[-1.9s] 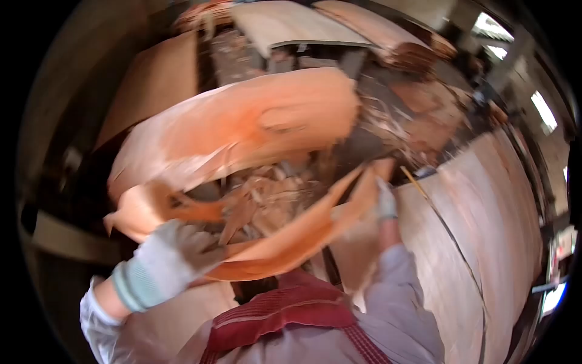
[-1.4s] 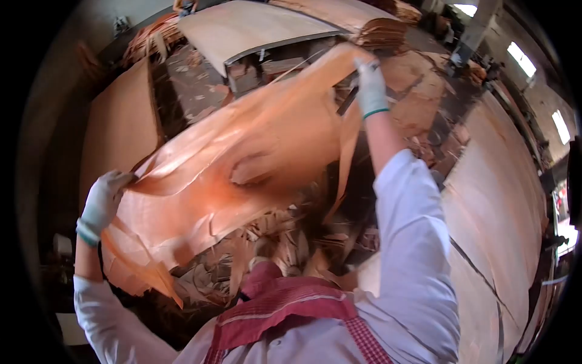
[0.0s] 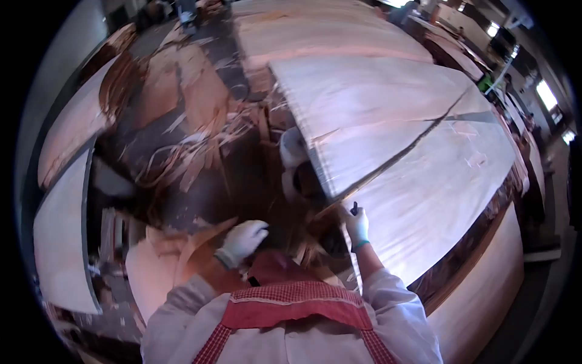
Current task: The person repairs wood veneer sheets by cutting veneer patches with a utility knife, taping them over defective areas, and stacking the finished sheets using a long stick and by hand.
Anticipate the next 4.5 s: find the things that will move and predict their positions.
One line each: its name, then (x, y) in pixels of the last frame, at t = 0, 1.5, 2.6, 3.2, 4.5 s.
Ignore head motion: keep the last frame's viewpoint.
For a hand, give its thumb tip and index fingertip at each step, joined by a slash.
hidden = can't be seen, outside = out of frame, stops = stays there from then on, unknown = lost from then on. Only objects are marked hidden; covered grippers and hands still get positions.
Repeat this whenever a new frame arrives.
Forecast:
long bamboo stick: (409, 147) hidden (338, 229) (335, 232) (335, 232)
dark utility knife: (355, 209) (416, 221) (399, 285) (436, 332) (502, 194)
large pale veneer sheet with orange patches: (427, 173) (449, 188) (452, 217) (467, 237) (390, 209)
left hand: (265, 232)/(264, 225) (388, 229)/(396, 215) (338, 235)/(332, 235) (414, 281)/(420, 270) (466, 209)/(467, 202)
right hand: (344, 207)/(347, 212) (413, 214)/(412, 213) (396, 280)/(392, 285) (434, 331)/(431, 332) (502, 197)/(503, 197)

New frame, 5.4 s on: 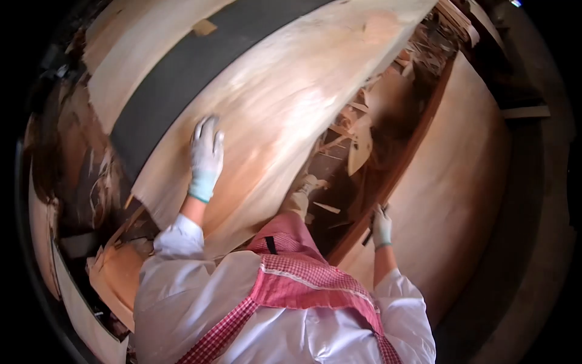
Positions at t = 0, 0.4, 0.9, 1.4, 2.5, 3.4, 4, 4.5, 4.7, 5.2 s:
long bamboo stick: (128, 201) (132, 195) (129, 207) (205, 320) outside (432, 359) (426, 347) (425, 343) (425, 342) (423, 337)
dark utility knife: (369, 235) (335, 282) (178, 190) (253, 307) (453, 349) (462, 333) (452, 322) (448, 318) (447, 317) (444, 312)
large pale veneer sheet with orange patches: (277, 109) (277, 109) (206, 126) (240, 265) (449, 280) (466, 281) (450, 267) (445, 260) (434, 264) (417, 263)
left hand: (220, 135)/(216, 121) (134, 209)/(122, 195) (127, 218)/(129, 221) (204, 339)/(207, 334) (312, 284)/(315, 277) (368, 284)/(368, 277) (368, 286)/(367, 281) (359, 289)/(357, 285) (354, 287)/(353, 283) (351, 283)/(348, 282)
right hand: (379, 204)/(373, 211) (341, 265)/(336, 270) (167, 192)/(176, 188) (237, 294)/(235, 290) (451, 344)/(447, 346) (460, 330)/(460, 328) (450, 320)/(451, 319) (447, 317)/(448, 317) (445, 318)/(447, 318) (442, 313)/(446, 312)

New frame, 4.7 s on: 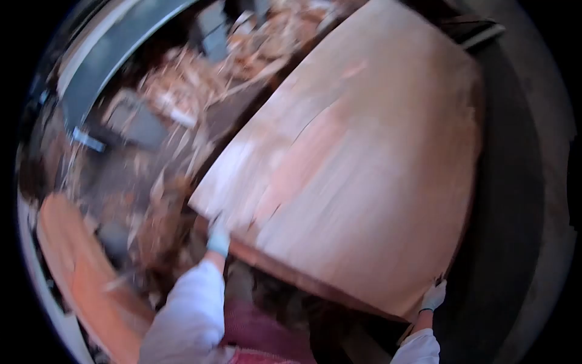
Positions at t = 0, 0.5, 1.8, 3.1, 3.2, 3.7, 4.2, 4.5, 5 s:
long bamboo stick: (405, 335) (408, 326) hidden (506, 240) (514, 233) (460, 179) (121, 161) (135, 144) (151, 88)
dark utility knife: (439, 280) (437, 276) (392, 308) (459, 329) (463, 328) (318, 363) (189, 315) (149, 234) (145, 134)
large pale veneer sheet with orange patches: (359, 164) (340, 181) (372, 216) (392, 141) stops
left hand: (222, 214)/(224, 210) (231, 217)/(230, 218) (304, 275)/(306, 264) (314, 302)/(308, 289) (311, 312)/(302, 299) (368, 273)/(366, 284) (102, 269)/(104, 270) (93, 280)/(96, 279) (67, 184)/(69, 186)
right hand: (436, 282)/(440, 283) (433, 279)/(440, 277) (388, 308)/(398, 307) (457, 331)/(460, 333) (460, 330)/(463, 332) outside/(320, 356) (181, 316)/(184, 315) (144, 196)/(152, 200) (150, 122)/(150, 129)

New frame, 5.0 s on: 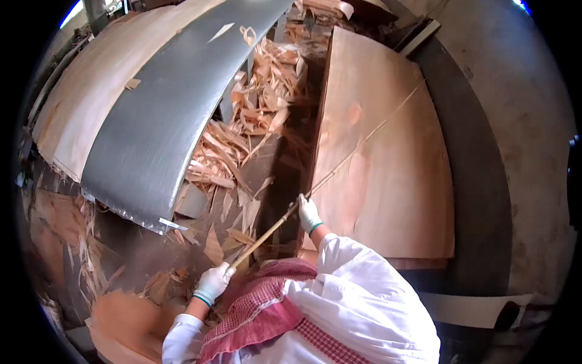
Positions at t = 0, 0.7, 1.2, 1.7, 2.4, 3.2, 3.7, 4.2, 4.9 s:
long bamboo stick: (329, 175) (245, 200) (233, 229) (139, 207) (61, 159) (70, 125) (71, 127) (69, 127) (64, 124)
dark utility knife: (296, 204) (197, 238) (211, 236) (145, 232) (82, 177) (75, 175) (78, 170) (88, 186) (76, 174)
large pale veneer sheet with three holes: (105, 86) (105, 86) (105, 86) (105, 86) (105, 86) (105, 86) (105, 86) (93, 124) (91, 120)
left hand: (233, 271)/(226, 273) (129, 307)/(126, 307) (129, 276)/(126, 272) (98, 294)/(97, 290) (51, 234)/(51, 238) (58, 177)/(59, 181) (64, 171)/(62, 177) (61, 170)/(61, 174) (57, 165)/(57, 167)
right hand: (302, 195)/(298, 200) (191, 237)/(196, 243) (211, 231)/(214, 236) (141, 202)/(146, 203) (79, 179)/(81, 182) (74, 173)/(76, 175) (77, 171)/(79, 175) (85, 184)/(91, 189) (75, 173)/(78, 173)

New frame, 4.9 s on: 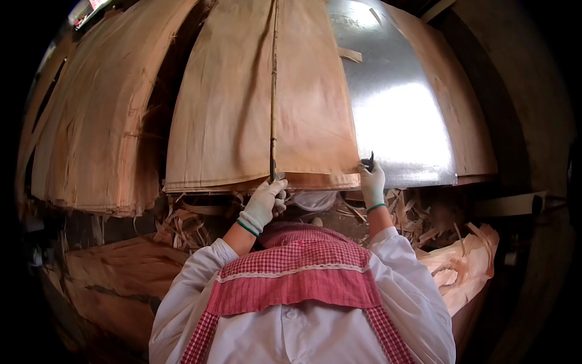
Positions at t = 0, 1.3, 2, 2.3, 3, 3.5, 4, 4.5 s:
long bamboo stick: (274, 91) hidden hidden hidden hidden (438, 119) (471, 97) (462, 102)
dark utility knife: (369, 163) (211, 162) (268, 126) (315, 125) (439, 135) (445, 157) (475, 123) (467, 128)
large pale veneer sheet with three holes: (273, 91) (269, 60) (262, 63) (259, 67) (278, 98) (285, 87) (336, 68) (353, 79)
left hand: (284, 180)/(283, 184) (286, 206)/(283, 203) (262, 189)/(261, 197) (268, 184)/(289, 187) (166, 224)/(169, 216) (163, 211)/(167, 204) (276, 166)/(275, 164) (341, 178)/(341, 178)
right hand: (360, 164)/(362, 163) (214, 166)/(216, 165) (255, 134)/(269, 127) (272, 112)/(271, 113) (427, 138)/(430, 145) (442, 159)/(443, 162) (476, 127)/(476, 129) (467, 130)/(470, 132)

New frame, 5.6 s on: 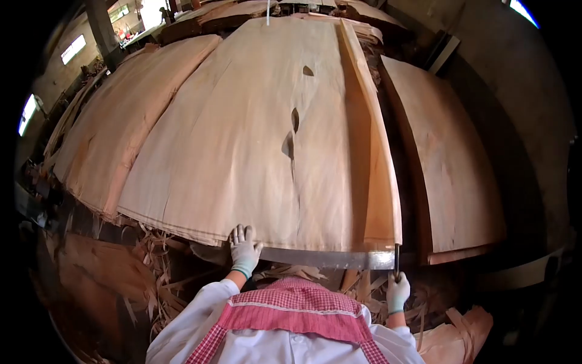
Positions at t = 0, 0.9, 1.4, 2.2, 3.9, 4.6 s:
long bamboo stick: (397, 258) (372, 146) (213, 160) hidden (186, 164) (186, 164)
dark utility knife: (397, 276) (357, 261) (367, 245) outside hidden (462, 246)
torn orange veneer piece: hidden hidden hidden outside hidden (456, 196)
left hand: (261, 243)/(248, 227) (319, 233)/(314, 223) (210, 210)/(208, 213) (272, 202)/(273, 187) unknown
right hand: (391, 274)/(394, 278) (353, 264)/(353, 255) (362, 247)/(360, 254) outside unknown

